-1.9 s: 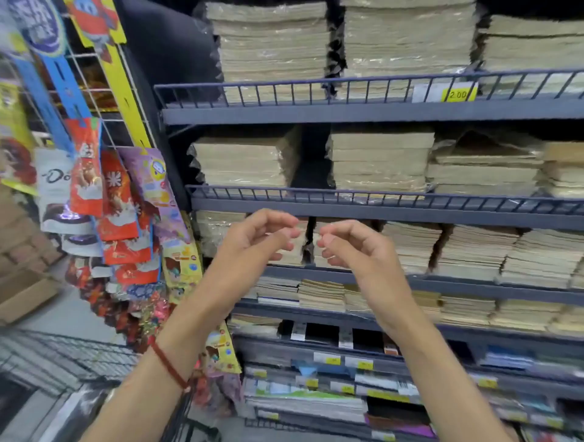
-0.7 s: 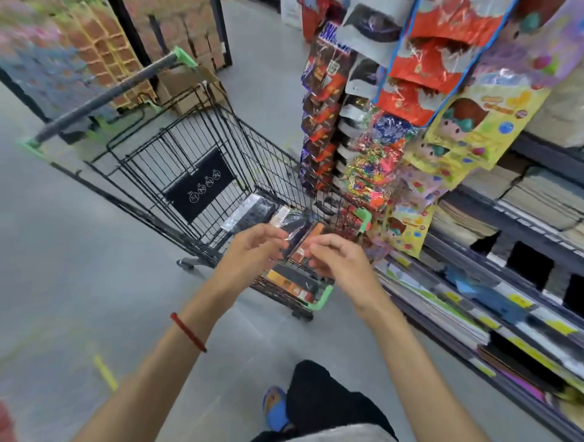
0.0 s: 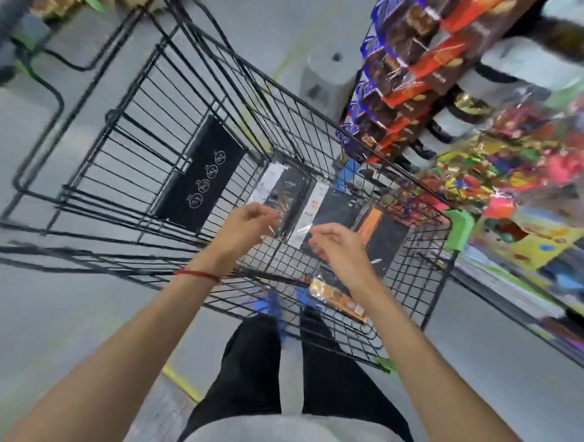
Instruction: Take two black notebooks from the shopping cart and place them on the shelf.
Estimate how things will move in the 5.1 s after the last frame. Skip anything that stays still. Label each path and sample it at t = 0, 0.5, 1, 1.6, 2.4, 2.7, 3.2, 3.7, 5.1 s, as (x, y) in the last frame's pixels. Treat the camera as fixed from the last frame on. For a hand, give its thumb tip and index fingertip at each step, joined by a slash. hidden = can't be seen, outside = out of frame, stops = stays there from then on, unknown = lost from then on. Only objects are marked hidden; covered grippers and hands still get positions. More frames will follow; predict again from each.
black notebook with gray patterned band: (281, 190) (281, 190) (277, 196) (273, 193) (257, 177) (255, 175) (252, 189) (289, 217) outside
black notebook with gray patterned band: hidden hidden hidden hidden (285, 197) (282, 197) (288, 207) (356, 248) outside
left hand: (273, 222)/(277, 219) (263, 210)/(260, 205) (268, 210)/(250, 188) (263, 197)/(256, 191) (246, 185)/(243, 177) (243, 182)/(241, 175) (247, 188)/(244, 189) (278, 207)/(267, 209) outside
right hand: (314, 233)/(308, 230) (287, 214)/(285, 210) (286, 211)/(292, 206) (283, 214)/(286, 209) (277, 212)/(290, 210) (277, 205)/(287, 211) (297, 218)/(306, 216) (378, 264)/(384, 263) outside

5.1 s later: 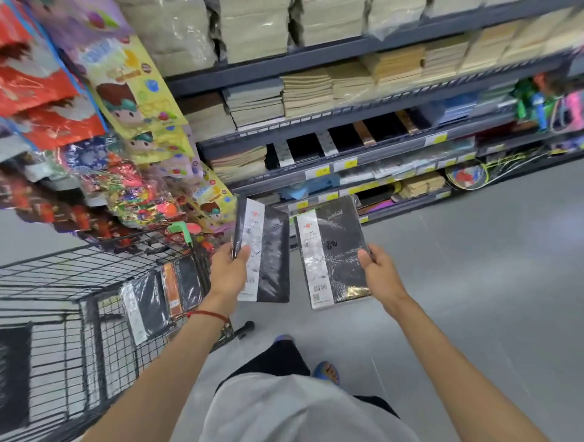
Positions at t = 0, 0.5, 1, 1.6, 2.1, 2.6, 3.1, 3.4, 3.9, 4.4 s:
black notebook with gray patterned band: (263, 251) (280, 199) (291, 187) (296, 189) (294, 195) (297, 201) (301, 176) (306, 162) (304, 162) (300, 160)
black notebook with gray patterned band: (333, 251) (325, 192) (313, 175) (311, 167) (305, 163) (299, 159) (299, 150) hidden hidden hidden
left hand: (247, 245)/(247, 243) (268, 201)/(264, 206) (280, 194)/(278, 197) (285, 190)/(278, 199) (275, 199)/(272, 204) (270, 209)/(269, 207) (279, 180)/(277, 181) (310, 170)/(285, 159) (307, 194)/(282, 166) (299, 184)/(276, 168)
right hand: (359, 251)/(351, 257) (345, 190)/(342, 198) (333, 172)/(328, 177) (325, 197)/(326, 161) (317, 186)/(322, 159) (306, 172)/(316, 148) (317, 170)/(319, 151) (331, 168)/(316, 159) (330, 164)/(322, 154) (328, 168)/(319, 147)

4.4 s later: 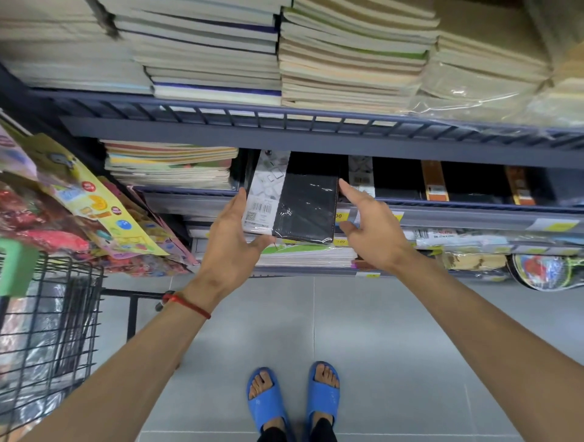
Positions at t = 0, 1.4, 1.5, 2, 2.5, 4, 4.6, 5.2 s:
black notebook with gray patterned band: (292, 196) (295, 175) (295, 175) (296, 169) stops
left hand: (276, 237)/(247, 189) (285, 196)/(254, 155) (283, 195)/(257, 166) (263, 212)/(235, 181) outside/(104, 389) outside outside outside
right hand: (344, 224)/(343, 178) (316, 202)/(342, 166) (317, 205)/(342, 173) (322, 252)/(321, 234) outside/(176, 419) outside outside outside/(9, 332)

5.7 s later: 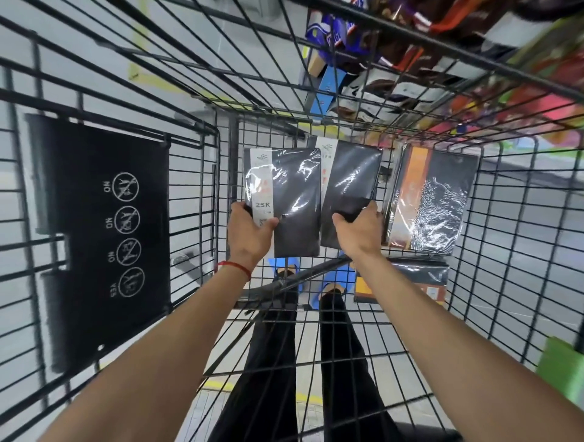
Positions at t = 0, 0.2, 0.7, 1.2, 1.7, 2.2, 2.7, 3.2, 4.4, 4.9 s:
black notebook with white 25K band: (284, 201) (281, 203) (271, 206) (304, 242) (468, 311) outside outside outside outside outside
black notebook with white 25K band: (348, 190) (346, 191) (339, 197) (393, 234) outside outside outside outside outside outside
left hand: (276, 218)/(251, 208) (274, 219)/(252, 209) (262, 224)/(240, 212) (299, 271)/(273, 250) (484, 377)/(477, 352) outside outside outside outside outside
right hand: (333, 213)/(359, 205) (335, 214)/(364, 204) (343, 210)/(352, 212) (425, 249)/(435, 226) outside outside outside outside outside outside

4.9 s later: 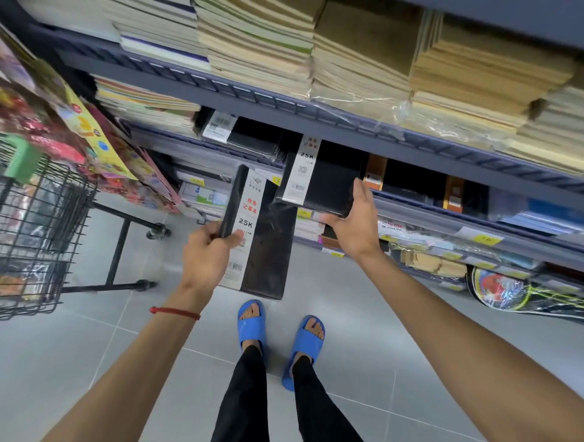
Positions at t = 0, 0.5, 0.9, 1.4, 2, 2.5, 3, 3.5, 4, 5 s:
black notebook with white 25K band: (258, 233) (268, 257) (301, 221) (318, 197) (323, 191) (324, 181) (325, 168) (325, 166) (326, 163) (326, 159)
black notebook with white 25K band: (324, 176) (324, 169) (334, 154) hidden hidden hidden hidden hidden hidden hidden
left hand: (240, 232)/(242, 227) (242, 248)/(244, 241) (271, 212)/(267, 202) (291, 193)/(286, 188) (310, 234)/(304, 190) (310, 223)/(298, 173) (309, 194)/(285, 151) (312, 186)/(288, 147) (312, 179)/(285, 146) (118, 311)/(124, 280)
right hand: (320, 213)/(358, 177) (325, 198)/(359, 168) (359, 212)/(363, 179) (353, 221)/(359, 181) (362, 222)/(363, 180) (363, 212)/(365, 178) (331, 202)/(366, 164) (333, 194)/(365, 162) (335, 188)/(366, 164) (160, 300)/(154, 280)

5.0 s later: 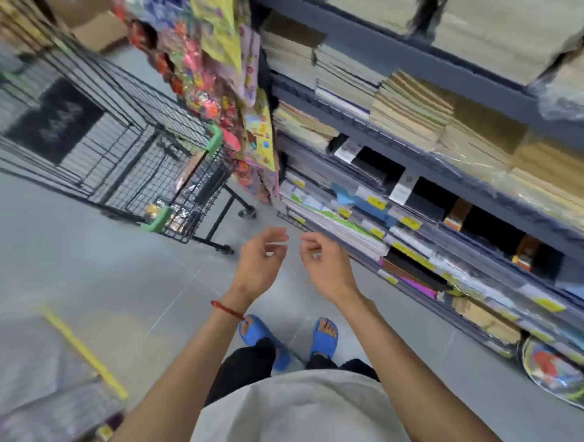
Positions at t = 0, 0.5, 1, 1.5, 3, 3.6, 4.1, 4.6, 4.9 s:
black notebook with orange band: (193, 173) (193, 173) (193, 173) (193, 173) (169, 167) (156, 161) (138, 147) (170, 182) (236, 219)
black notebook with orange band: hidden hidden hidden hidden (198, 181) (188, 175) (166, 167) (202, 219) (261, 268)
left hand: (278, 248)/(285, 232) (124, 228)/(130, 215) (101, 171)/(110, 166) (158, 169)/(162, 169) (161, 170)/(161, 167) (143, 164)/(150, 160) (127, 149)/(134, 141) (155, 183)/(161, 176) (226, 215)/(233, 208)
right hand: (303, 249)/(300, 237) (170, 218)/(167, 212) (132, 166)/(133, 161) (163, 174)/(169, 169) (194, 187)/(206, 187) (183, 184)/(194, 182) (160, 182)/(166, 177) (196, 233)/(208, 232) (258, 286)/(263, 287)

